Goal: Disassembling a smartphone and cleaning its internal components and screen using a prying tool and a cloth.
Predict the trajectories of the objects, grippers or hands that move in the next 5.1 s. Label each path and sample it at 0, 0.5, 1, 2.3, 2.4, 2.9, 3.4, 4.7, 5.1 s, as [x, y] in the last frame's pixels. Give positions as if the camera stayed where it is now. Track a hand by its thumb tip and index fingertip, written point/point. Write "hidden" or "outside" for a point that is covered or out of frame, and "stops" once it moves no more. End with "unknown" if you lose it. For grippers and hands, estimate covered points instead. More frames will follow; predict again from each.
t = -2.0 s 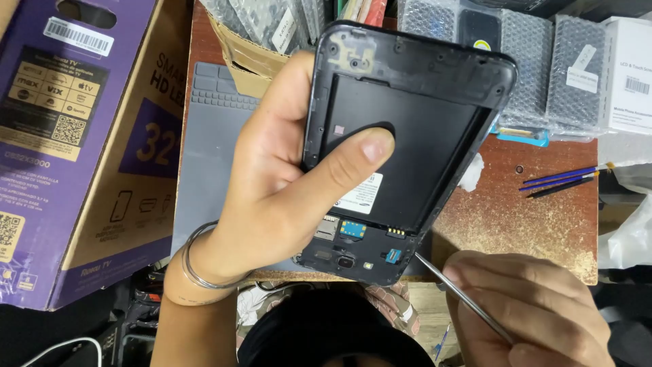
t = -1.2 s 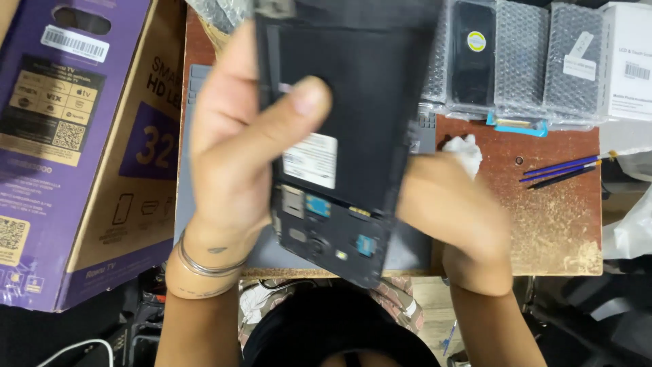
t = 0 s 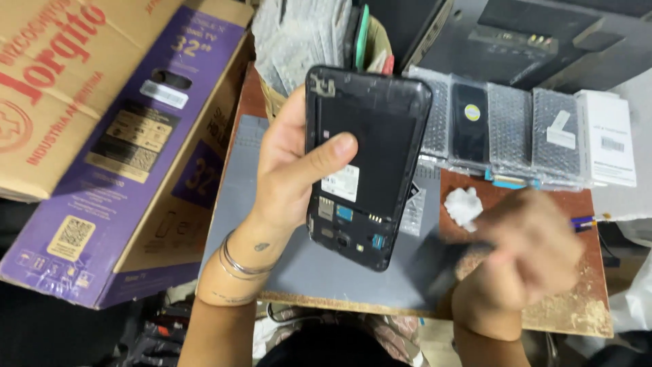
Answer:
black smartphone body: [364, 168] [374, 171] [374, 181] [381, 180] [390, 186] [391, 189] [396, 189] [383, 206] [365, 216]
thin metal prying tool: hidden hidden hidden [544, 271] [541, 267] [544, 270] [544, 283] [526, 237] [473, 224]
black cleaning brush: [471, 250] [453, 243] [473, 171] hidden hidden hidden hidden hidden hidden
left hand: [351, 139]/[355, 96] [364, 140]/[370, 98] [365, 142]/[383, 89] [371, 140]/[388, 85] [380, 148]/[389, 111] [380, 152]/[391, 103] [383, 154]/[393, 107] [361, 204]/[345, 153] [347, 213]/[316, 175]
right hand: [491, 257]/[474, 232] [466, 252]/[452, 226] [471, 177]/[470, 170] [536, 280]/[542, 270] [528, 275]/[537, 263] [533, 275]/[541, 268] [539, 288]/[550, 284] [511, 247]/[516, 239] [478, 230]/[474, 218]

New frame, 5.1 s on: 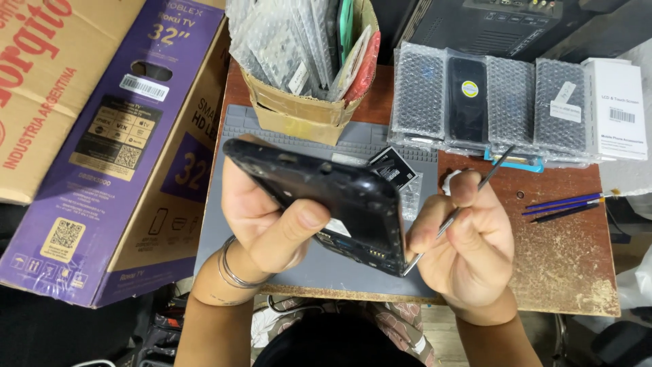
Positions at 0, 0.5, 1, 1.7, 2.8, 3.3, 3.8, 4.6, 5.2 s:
black smartphone body: [336, 209] [335, 208] [351, 203] [341, 220] [355, 193] [358, 190] [363, 192] [349, 188] [352, 187]
thin metal prying tool: [456, 212] [513, 241] [518, 301] [507, 233] [516, 295] [497, 300] [520, 291] [474, 301] [460, 303]
left hand: [315, 207]/[283, 167] [314, 207]/[285, 135] [326, 196]/[309, 140] [326, 223]/[293, 191] [335, 196]/[314, 150] [344, 195]/[314, 166] [347, 186]/[334, 144] [336, 192]/[319, 165] [340, 197]/[315, 178]
right hand: [462, 218]/[458, 206] [486, 254]/[507, 244] [581, 325]/[530, 317] [485, 248]/[498, 236] [490, 299]/[528, 309] [497, 298]/[464, 259] [497, 312]/[534, 301] [474, 316]/[453, 271] [458, 318]/[450, 276]

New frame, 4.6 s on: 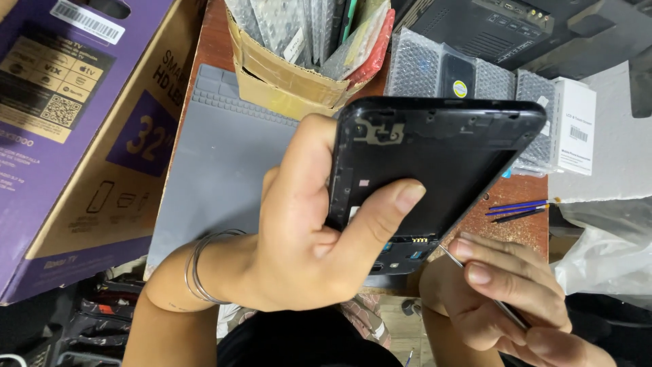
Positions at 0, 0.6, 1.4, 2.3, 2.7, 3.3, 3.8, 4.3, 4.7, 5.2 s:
black smartphone body: [418, 183] [417, 182] [417, 189] [422, 197] [419, 191] [428, 195] [428, 193] [428, 193] [431, 207] [446, 236]
thin metal prying tool: [504, 309] [489, 310] [478, 307] [537, 311] [529, 310] [529, 317] [529, 315] [533, 311] [554, 315] [645, 330]
left hand: [405, 188]/[375, 151] [402, 193]/[365, 166] [404, 200]/[368, 173] [410, 202]/[381, 163] [411, 190]/[388, 157] [415, 196]/[396, 161] [416, 192]/[402, 151] [418, 190]/[399, 156] [426, 196]/[402, 163] [452, 225]/[429, 195]
right hand: [510, 326]/[476, 275] [491, 327]/[474, 280] [474, 337]/[507, 349] [522, 307]/[544, 310] [504, 337]/[543, 326] [502, 319]/[560, 328] [523, 335]/[544, 330] [506, 319]/[559, 328] [518, 303]/[576, 330] [594, 294]/[644, 325]

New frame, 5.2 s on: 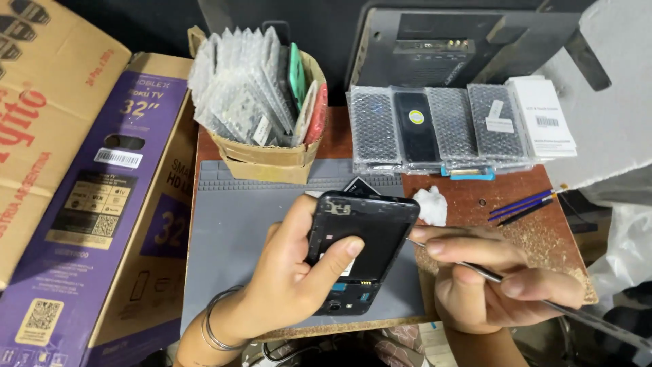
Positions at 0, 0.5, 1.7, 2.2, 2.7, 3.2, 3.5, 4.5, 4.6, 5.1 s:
black smartphone body: [359, 250] [359, 248] [376, 269] [377, 262] [381, 231] [367, 230] [361, 229] [360, 223] stops
thin metal prying tool: [514, 287] [514, 279] [550, 258] [544, 273] [543, 286] [532, 285] [520, 292] [501, 242] [512, 265] [515, 277]
left hand: [354, 241]/[343, 222] [357, 240]/[347, 217] [371, 270]/[345, 257] [370, 269]/[360, 248] [363, 234]/[371, 232] [363, 235]/[371, 237] [366, 231]/[370, 240] [364, 224]/[370, 208] [365, 228]/[368, 222] [372, 235]/[364, 249]
right hand: [472, 268]/[514, 284] [474, 263]/[517, 278] [513, 259]/[559, 257] [505, 274]/[555, 276] [513, 286]/[562, 297] [495, 277]/[550, 291] [478, 288]/[529, 293] [470, 256]/[496, 244] [488, 273]/[533, 265] [489, 283]/[528, 283]

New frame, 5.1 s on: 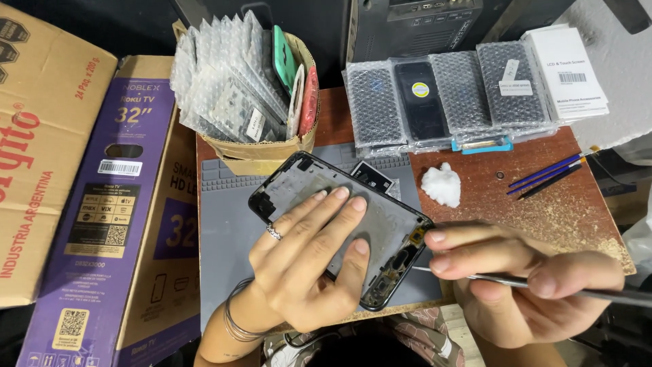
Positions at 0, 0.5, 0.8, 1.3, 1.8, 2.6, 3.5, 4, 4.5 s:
black smartphone body: [341, 228] [333, 229] [339, 224] [308, 222] [308, 206] [271, 252] [274, 285] [316, 289] [318, 287]
thin metal prying tool: [525, 282] [531, 278] [513, 307] [552, 309] [501, 235] [314, 207] [310, 227] stops
black cleaning brush: [332, 203] [332, 203] [332, 203] [332, 203] [332, 203] [332, 203] [317, 265] [374, 274] [411, 240]
left hand: [357, 244]/[351, 258] [348, 253]/[339, 271] [349, 229]/[351, 234] [336, 275]/[321, 307] [347, 273]/[363, 267] [263, 261]/[271, 241] [293, 278]/[297, 267] [333, 287]/[336, 277] [330, 286]/[344, 275]
right hand: [495, 288]/[541, 288] [515, 286]/[561, 291] [484, 302]/[545, 325] [534, 317]/[565, 316] [458, 259]/[495, 233] [326, 218]/[324, 204] [333, 281]/[342, 258] [393, 273]/[404, 252] [408, 220]/[442, 236]

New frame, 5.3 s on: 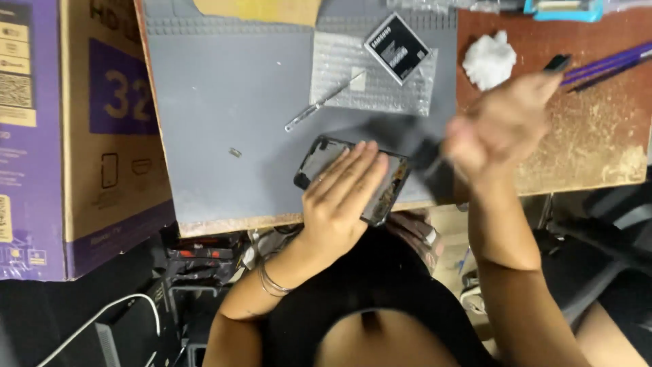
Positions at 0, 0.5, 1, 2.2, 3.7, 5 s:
black cleaning brush: [484, 124] [468, 146] [479, 117] [436, 144] [464, 115] [441, 121]
left hand: [355, 191]/[387, 164] [349, 187]/[384, 157] [346, 190]/[385, 160] [380, 178]/[391, 146] [381, 186]/[396, 153] [381, 190]/[394, 156]
right hand: [454, 119]/[506, 79] [497, 113]/[491, 136] [500, 89]/[502, 79] [450, 134]/[443, 154] [420, 152]/[436, 146] [401, 153]/[436, 161]

